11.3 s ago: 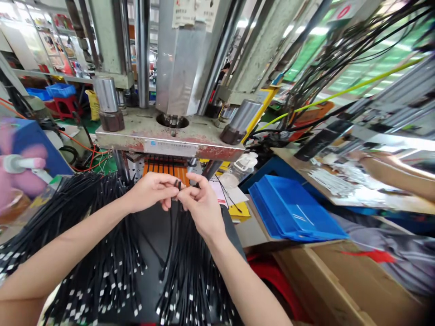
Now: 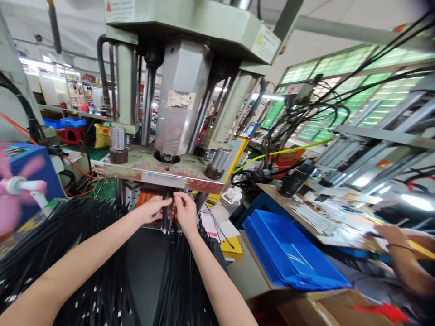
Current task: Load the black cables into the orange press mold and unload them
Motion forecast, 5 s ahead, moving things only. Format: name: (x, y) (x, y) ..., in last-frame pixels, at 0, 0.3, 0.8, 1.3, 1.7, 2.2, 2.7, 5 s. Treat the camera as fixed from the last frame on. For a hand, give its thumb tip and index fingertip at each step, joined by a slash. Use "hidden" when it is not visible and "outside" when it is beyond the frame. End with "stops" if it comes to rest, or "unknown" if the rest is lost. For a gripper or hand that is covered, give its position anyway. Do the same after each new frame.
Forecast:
bunch of black cables: (167, 210) (163, 232) (103, 266) (20, 239) (40, 247) hidden hidden hidden
black cable: hidden hidden hidden hidden hidden (88, 260) (155, 239) hidden
black cable: hidden hidden hidden hidden hidden (185, 271) (172, 241) hidden
left hand: (173, 198)/(174, 207) (173, 212)/(176, 222) (124, 244)/(134, 251) (52, 226)/(34, 231) (77, 236)/(69, 240) (101, 228)/(103, 224) (170, 218)/(172, 218) (152, 189)/(152, 188)
right hand: (177, 197)/(174, 195) (178, 213)/(176, 213) (239, 263)/(240, 269) (194, 249)/(199, 257) (183, 249)/(186, 255) (185, 245)/(192, 237) (173, 222)/(170, 225) (141, 216)/(143, 206)

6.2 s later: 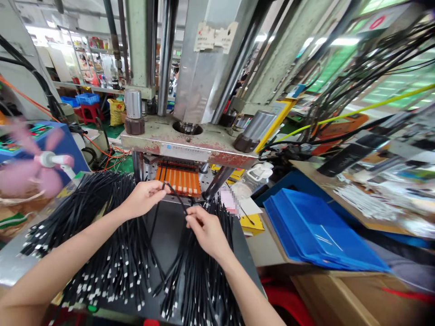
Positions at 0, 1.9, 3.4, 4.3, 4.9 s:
pair of black cables: hidden hidden (177, 203) (184, 181) (185, 175)
left hand: (165, 193)/(167, 197) (180, 164)/(178, 162) (189, 176)/(184, 177) (169, 196)/(177, 189) (178, 206)/(185, 188)
right hand: (189, 216)/(186, 217) (175, 176)/(175, 176) (177, 211)/(174, 210) (185, 170)/(185, 173) (184, 172)/(182, 173)

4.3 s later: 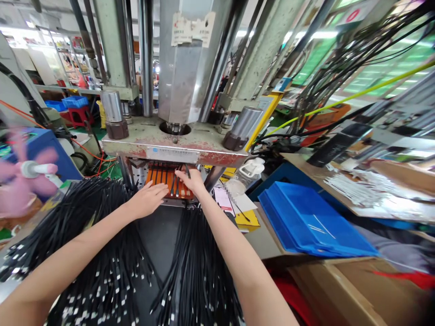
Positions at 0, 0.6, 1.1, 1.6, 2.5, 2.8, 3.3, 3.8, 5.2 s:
black cable: hidden hidden hidden hidden (135, 218) (155, 205) (192, 185) (189, 180) (186, 178)
black cable: hidden hidden hidden hidden (208, 243) (186, 227) (196, 190) (194, 178) (191, 178)
left hand: (161, 201)/(169, 193) (170, 211)/(177, 192) (178, 175)/(179, 173) (176, 167)/(177, 167) (137, 201)/(140, 189) (170, 193)/(163, 204) (201, 176)/(195, 183) (191, 183)/(192, 176) unknown
right hand: (176, 172)/(176, 176) (175, 174)/(173, 176) (182, 173)/(179, 173) (184, 176)/(186, 177) (202, 214)/(201, 210) (187, 206)/(182, 206) (187, 201)/(185, 208) (188, 176)/(188, 181) (235, 230)/(231, 229)

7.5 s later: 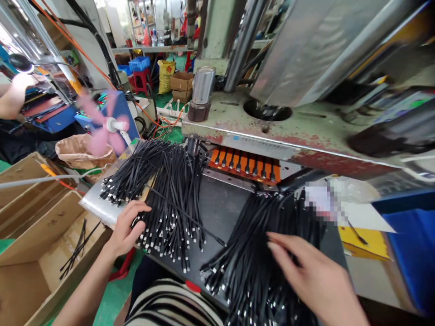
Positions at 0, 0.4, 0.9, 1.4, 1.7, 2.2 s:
black cable: (185, 216) (174, 197) (175, 211) (182, 201) (192, 202) (220, 207)
black cable: hidden hidden hidden hidden (281, 256) (270, 230)
left hand: (143, 220)/(150, 211) (151, 201)/(149, 191) (191, 195)/(184, 185) (229, 187)/(219, 190) (230, 204)/(220, 207) (275, 202)/(266, 209)
right hand: (272, 247)/(265, 239) (200, 227)/(198, 230) (193, 256)/(200, 258) (208, 261)/(209, 253) (275, 224)/(283, 231) (269, 223)/(266, 233)

